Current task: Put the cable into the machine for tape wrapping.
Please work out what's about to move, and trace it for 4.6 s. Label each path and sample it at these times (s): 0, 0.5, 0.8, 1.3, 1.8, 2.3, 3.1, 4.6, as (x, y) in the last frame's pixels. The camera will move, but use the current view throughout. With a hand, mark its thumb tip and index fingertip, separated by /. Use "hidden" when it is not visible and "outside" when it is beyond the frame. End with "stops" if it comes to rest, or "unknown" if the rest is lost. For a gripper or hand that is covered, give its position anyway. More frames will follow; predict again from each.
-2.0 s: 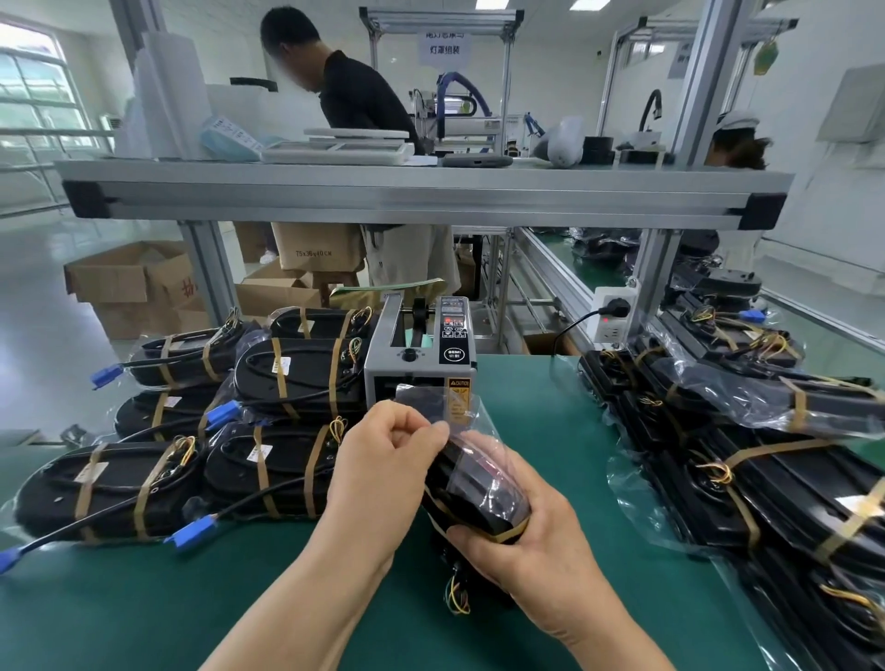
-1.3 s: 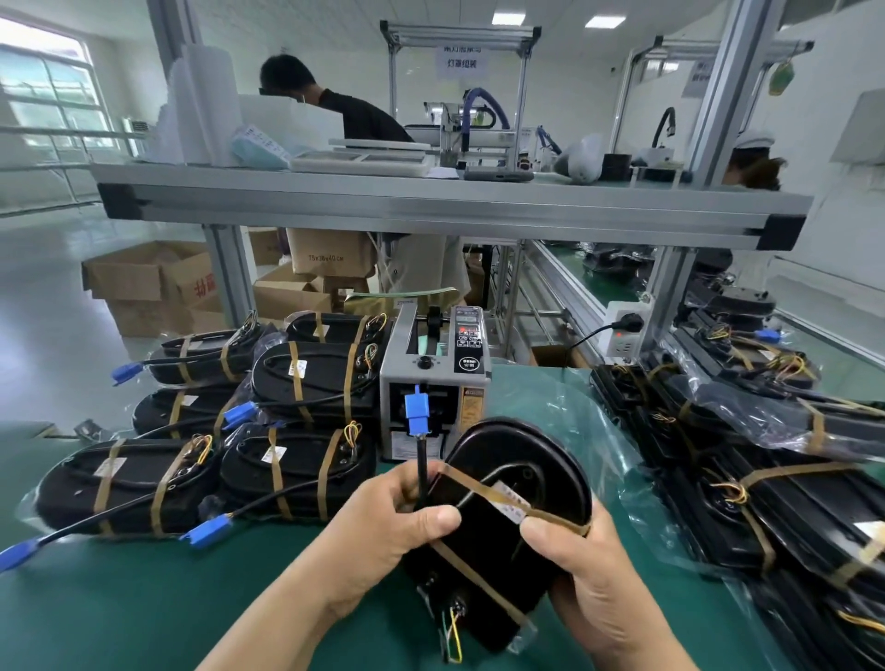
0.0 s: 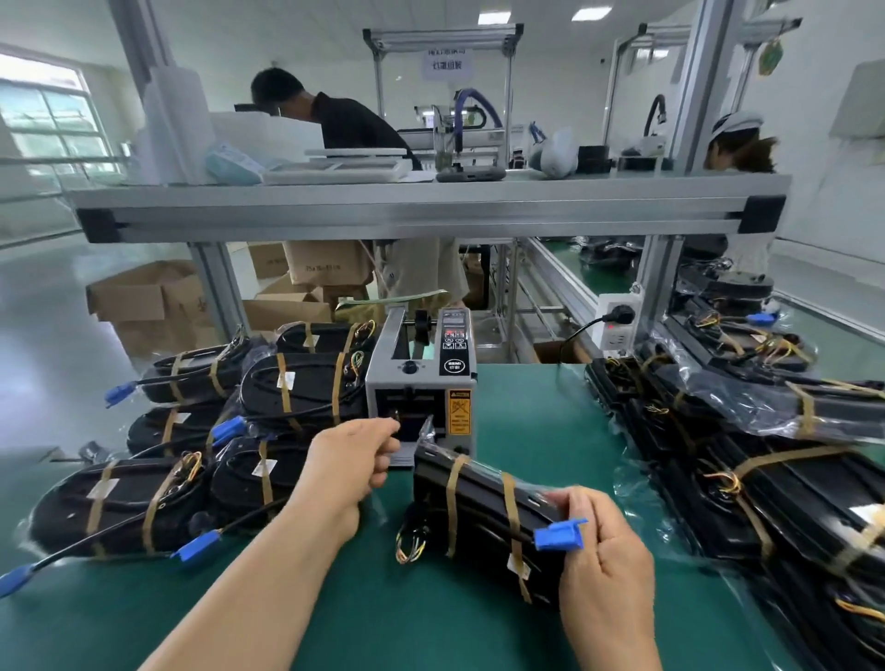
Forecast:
black oval lamp unit with taped cable and blue connector: (487, 523) (495, 512) (499, 510) (499, 514) (503, 514) (508, 514) (502, 510) (512, 515)
left hand: (391, 425)/(399, 429) (410, 407)/(414, 412) (410, 408)/(405, 414) (513, 494)/(508, 505) (510, 484)/(520, 495) (502, 489)/(502, 496) (518, 474)/(506, 507) (517, 488)/(520, 504)
right hand: (576, 495)/(540, 508) (576, 499)/(536, 496) (579, 499)/(537, 497) (571, 501)/(527, 500) (574, 501)/(532, 500) (506, 535)/(513, 494) (507, 516)/(514, 522) (548, 510)/(536, 488)

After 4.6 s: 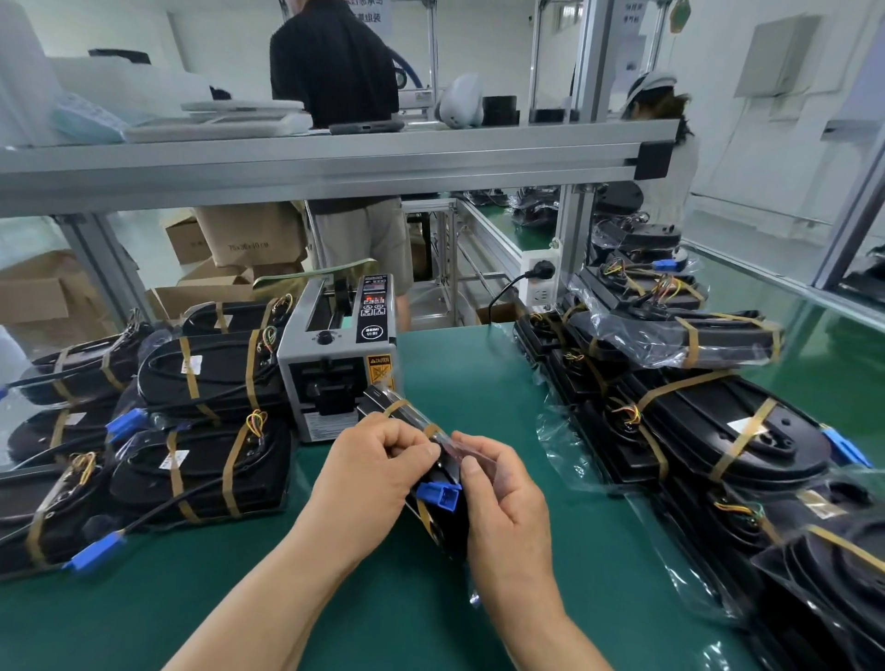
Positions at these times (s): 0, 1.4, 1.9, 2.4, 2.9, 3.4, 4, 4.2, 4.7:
left hand: (433, 444)/(434, 459) (433, 445)/(432, 455) (437, 442)/(432, 455) (436, 422)/(406, 445) (436, 437)/(419, 442) (431, 460)/(413, 462) (323, 384)/(327, 396) (331, 377)/(336, 387) (349, 381)/(343, 391)
right hand: (465, 461)/(451, 441) (462, 462)/(446, 441) (460, 462)/(444, 441) (464, 464)/(445, 443) (469, 463)/(449, 446) (371, 397)/(393, 389) (369, 397)/(381, 381) (372, 396)/(400, 423) (372, 401)/(397, 422)

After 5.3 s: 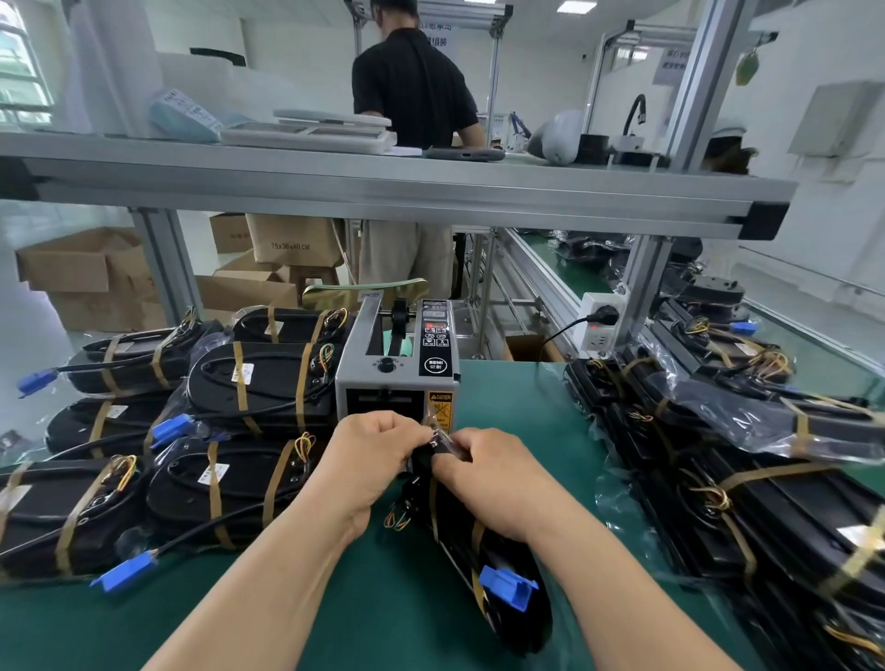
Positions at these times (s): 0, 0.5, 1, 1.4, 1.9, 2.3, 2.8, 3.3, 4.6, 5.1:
black oval lamp unit with taped cable and blue connector: (487, 542) (486, 541) (485, 540) (485, 545) (482, 544) (483, 508) (494, 510) (505, 529) (509, 538) (498, 539)
left hand: (427, 432)/(428, 444) (429, 429)/(424, 442) (425, 419)/(428, 437) (432, 440)/(431, 443) (412, 436)/(426, 440) (374, 427)/(380, 434) (385, 407)/(389, 415) (486, 451)/(487, 459) (496, 463)/(490, 464) (493, 439)/(461, 452)
right hand: (428, 452)/(443, 472) (430, 453)/(442, 470) (430, 452)/(440, 471) (432, 452)/(445, 477) (396, 491)/(437, 483) (484, 496)/(483, 447) (493, 518)/(516, 488) (493, 570)/(517, 498) (490, 584)/(514, 512) (475, 584)/(501, 508)

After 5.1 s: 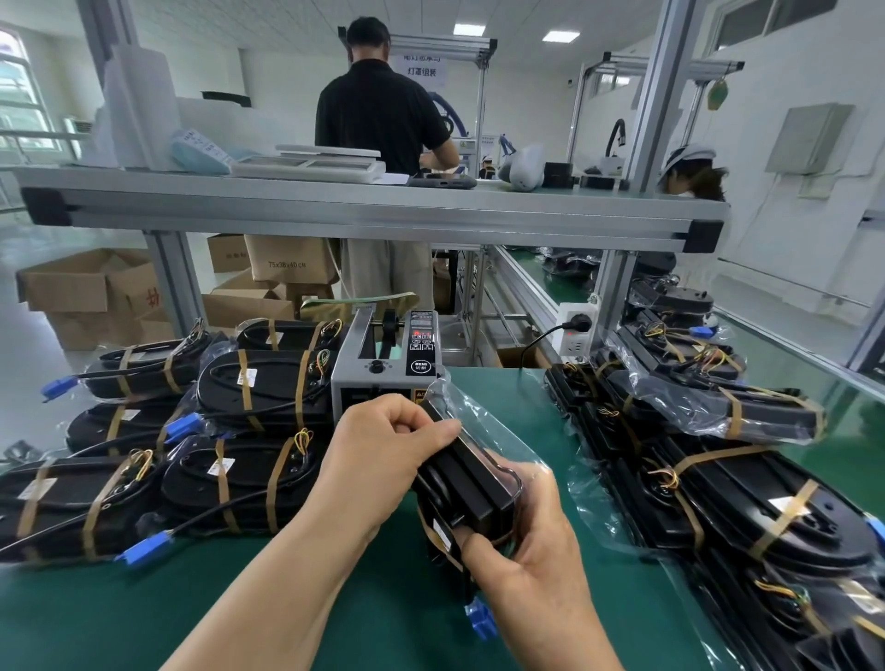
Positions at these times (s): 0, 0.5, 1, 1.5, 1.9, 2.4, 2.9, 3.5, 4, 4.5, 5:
black oval lamp unit with taped cable and blue connector: (467, 501) (473, 497) (464, 498) (444, 524) (442, 531) (452, 522) (448, 519) (445, 529) (445, 538) stops
left hand: (464, 420)/(438, 432) (452, 427)/(425, 433) (447, 521)/(453, 434) (429, 534)/(469, 463) (428, 542)/(464, 467) (375, 419)/(379, 424) (376, 406)/(377, 409) (465, 458)/(459, 472) (471, 490)/(465, 505) (464, 494)/(464, 506) (458, 476)/(442, 468)
right hand: (448, 538)/(468, 473) (459, 543)/(482, 484) (491, 573)/(500, 484) (492, 497)/(471, 469) (503, 481)/(479, 479) (541, 481)/(506, 473) (529, 487)/(495, 478) (508, 472)/(472, 471) (496, 482)/(461, 478) (493, 483)/(460, 479) (493, 488)/(456, 482)

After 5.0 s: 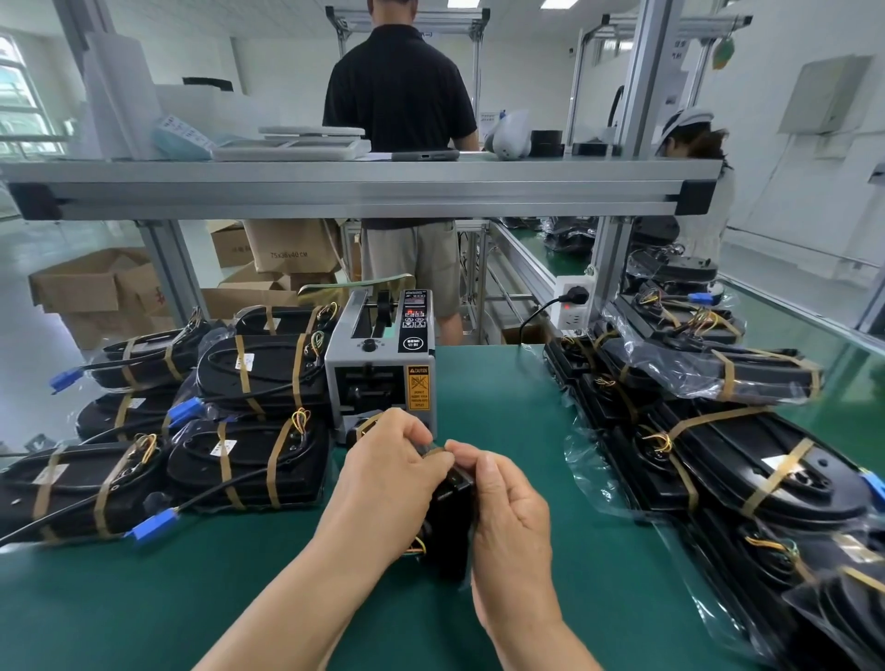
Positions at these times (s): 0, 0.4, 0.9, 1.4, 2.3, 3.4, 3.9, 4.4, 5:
black oval lamp unit with taped cable and blue connector: (436, 509) (430, 506) (422, 489) stops
left hand: (447, 445)/(431, 438) (456, 472)/(424, 446) (440, 470)/(398, 470) (426, 479)/(390, 476) (367, 386)/(372, 397) (414, 402)/(399, 411) (414, 407)/(399, 416) (418, 407)/(402, 407) (399, 412)/(403, 410)
right hand: (482, 456)/(445, 451) (481, 457)/(447, 455) (390, 438)/(399, 422) (389, 402)/(392, 412) (431, 398)/(428, 416) (433, 397)/(429, 415) (431, 398)/(429, 415) (432, 398)/(427, 414) (388, 381)/(422, 414)

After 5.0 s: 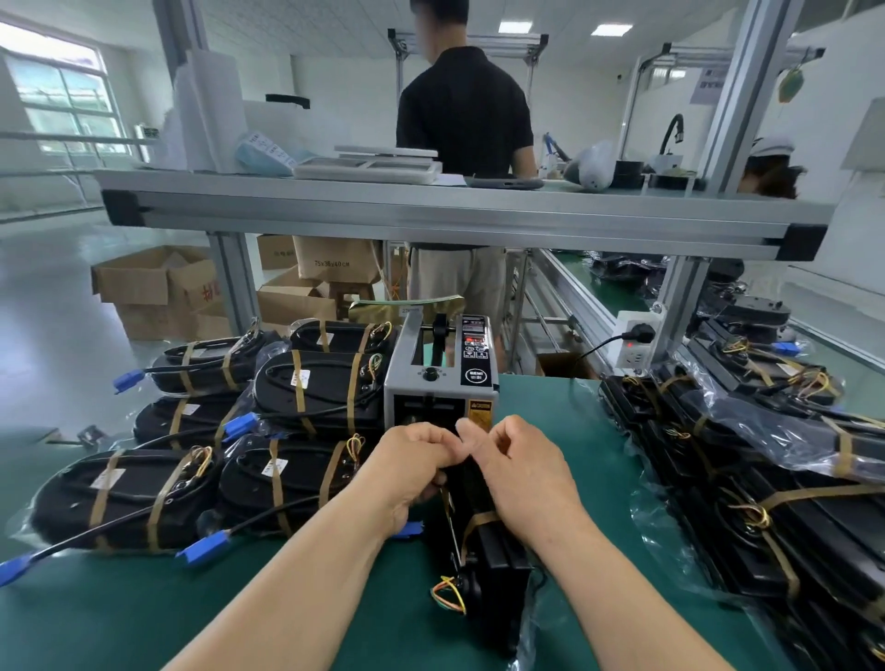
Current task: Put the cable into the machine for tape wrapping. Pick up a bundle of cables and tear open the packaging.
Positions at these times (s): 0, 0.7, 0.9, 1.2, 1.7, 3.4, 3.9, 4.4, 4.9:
black oval lamp unit with taped cable and blue connector: (481, 542) (493, 572) (440, 587) (262, 551) (94, 405) hidden hidden hidden hidden
black oval lamp unit with taped cable and blue connector: hidden hidden hidden hidden hidden outside outside outside (639, 583)
left hand: (459, 449)/(465, 449) (407, 484)/(388, 464) (345, 485)/(383, 489) (159, 458)/(222, 472) outside/(19, 388) unknown
right hand: (457, 419)/(488, 457) (449, 496)/(442, 441) (389, 490)/(359, 433) (302, 411)/(287, 387) (125, 437)/(185, 373) unknown

